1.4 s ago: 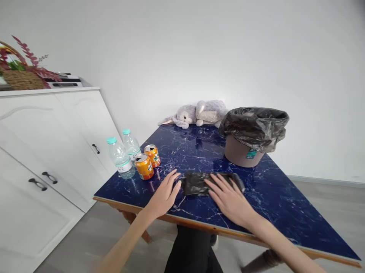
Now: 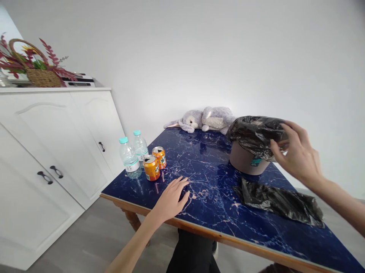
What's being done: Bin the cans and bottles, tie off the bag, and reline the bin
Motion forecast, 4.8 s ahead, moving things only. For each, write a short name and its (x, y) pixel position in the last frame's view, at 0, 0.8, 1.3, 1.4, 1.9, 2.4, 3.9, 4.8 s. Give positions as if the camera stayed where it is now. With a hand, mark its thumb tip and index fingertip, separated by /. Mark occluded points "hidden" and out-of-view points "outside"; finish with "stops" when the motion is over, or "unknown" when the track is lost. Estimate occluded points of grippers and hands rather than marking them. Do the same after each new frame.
gray-brown waste bin: (253, 152) (253, 152) (253, 152) (253, 152) (253, 152) (253, 152) (253, 152) (230, 153)
translucent black bin liner: (258, 136) (258, 136) (258, 136) (258, 136) (258, 136) (258, 136) (258, 136) (232, 138)
right hand: (270, 142)/(273, 131) (235, 194)/(231, 196) (236, 194)/(230, 191) (236, 194)/(229, 187) (233, 195)/(228, 194) (234, 194)/(229, 192) (236, 193)/(230, 188) (240, 138)/(243, 137)

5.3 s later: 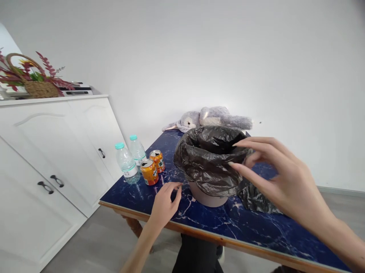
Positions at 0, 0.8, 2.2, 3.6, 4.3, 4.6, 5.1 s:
orange soda can: (149, 172) (155, 150) hidden hidden hidden hidden hidden
orange soda can: (158, 161) (158, 161) (173, 125) hidden hidden hidden hidden
clear bottle with teal cap: (128, 164) (128, 164) (128, 164) (118, 136) (226, 148) stops
clear bottle with teal cap: (137, 152) (137, 152) (137, 152) (137, 152) (139, 154) (139, 155) (140, 132)
gray-brown waste bin: (210, 174) (229, 178) stops
translucent black bin liner: (211, 159) (218, 156) stops
left hand: (179, 189)/(183, 186) (158, 157)/(130, 138) (181, 134)/(160, 113) (122, 128)/(113, 120) (163, 115)/(162, 107) (143, 134)/(126, 127) (141, 123)/(131, 119)
right hand: (239, 164)/(237, 149) (248, 200)/(243, 196) (248, 201)/(242, 198) stops

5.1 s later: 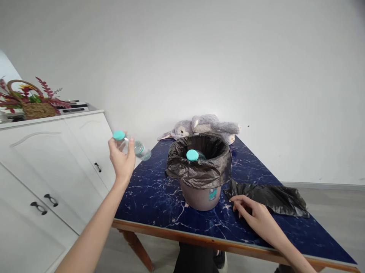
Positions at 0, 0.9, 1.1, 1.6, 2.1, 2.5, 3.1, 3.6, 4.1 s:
clear bottle with teal cap: (196, 156) (196, 156) (196, 156) (196, 156) (190, 153) (182, 150) (193, 143) (191, 143) (203, 120)
clear bottle with teal cap: (133, 146) (184, 147) (187, 148) (185, 149) (183, 149) (180, 132) (186, 124) (179, 132) (182, 126)
translucent black bin liner: (200, 164) (200, 164) (200, 164) (200, 164) (195, 138) (189, 128) (195, 122) (200, 114) (200, 103)
left hand: (133, 139)/(124, 135) (179, 139)/(180, 127) (178, 138)/(182, 127) (168, 147)/(172, 160) (163, 125)/(159, 124) (146, 103)/(134, 98) (146, 94)/(134, 86) (146, 81)/(133, 73) (132, 53)/(118, 42)
right hand: (235, 202)/(231, 202) (235, 202)/(231, 202) (234, 202)/(231, 202) (237, 170)/(230, 169) (229, 121)/(231, 115) (248, 90)/(257, 80) (250, 80)/(260, 69) (259, 63)/(271, 50) (268, 44)/(283, 26)

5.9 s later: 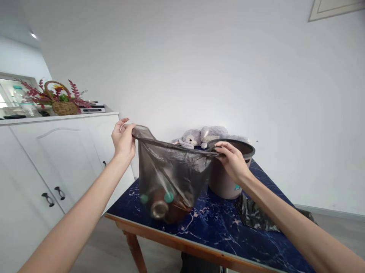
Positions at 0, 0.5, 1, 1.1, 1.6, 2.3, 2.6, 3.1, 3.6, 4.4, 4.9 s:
translucent black bin liner: (171, 180) (184, 179) (199, 194) (201, 196) (195, 203) (207, 205) (208, 210) (207, 211) (205, 218) (208, 221) (204, 221)
left hand: (137, 126)/(128, 120) (143, 142)/(134, 139) (164, 190)/(164, 172) (163, 194)/(165, 183) (154, 193)/(150, 178) (178, 173)/(177, 172) (178, 169)/(173, 178) (203, 202)/(205, 203) (217, 212)/(217, 198) (207, 198)/(216, 202) (216, 202)/(227, 205)
right hand: (215, 148)/(217, 146) (239, 155)/(242, 155) (246, 183)/(246, 173) (239, 195)/(242, 173) (238, 204)/(235, 207) (250, 219)/(250, 203) (260, 216)/(270, 224) (242, 180)/(246, 192) (213, 187)/(210, 191) (217, 189)/(211, 184) (216, 191)/(212, 197)

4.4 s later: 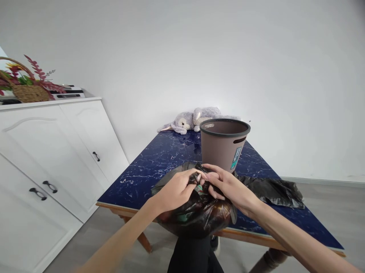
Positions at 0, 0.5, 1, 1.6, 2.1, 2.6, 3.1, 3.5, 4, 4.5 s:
translucent black bin liner: (195, 203) (191, 204) (177, 196) (191, 199) (190, 199) (189, 201) (188, 205) (194, 207) (192, 208) (188, 211)
left hand: (194, 181)/(204, 184) (203, 184)/(214, 186) (225, 192)/(232, 195) (209, 198)/(204, 165) (191, 173)/(196, 180) unknown
right hand: (203, 172)/(199, 167) (203, 174)/(200, 180) unknown

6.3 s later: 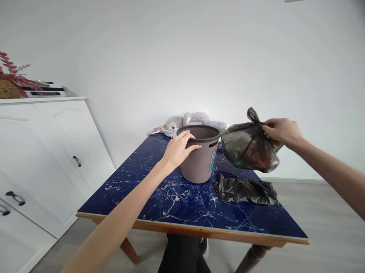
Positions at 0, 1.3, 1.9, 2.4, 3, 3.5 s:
gray-brown waste bin: (198, 155) (181, 153) stops
flat black trash bag: (246, 190) (246, 190) (239, 193) (224, 202) (200, 216) (205, 233)
left hand: (199, 146)/(195, 141) (161, 172)/(157, 168) (164, 189)/(164, 191) (168, 194)/(168, 193) (183, 199)/(170, 220) (167, 187)/(163, 198)

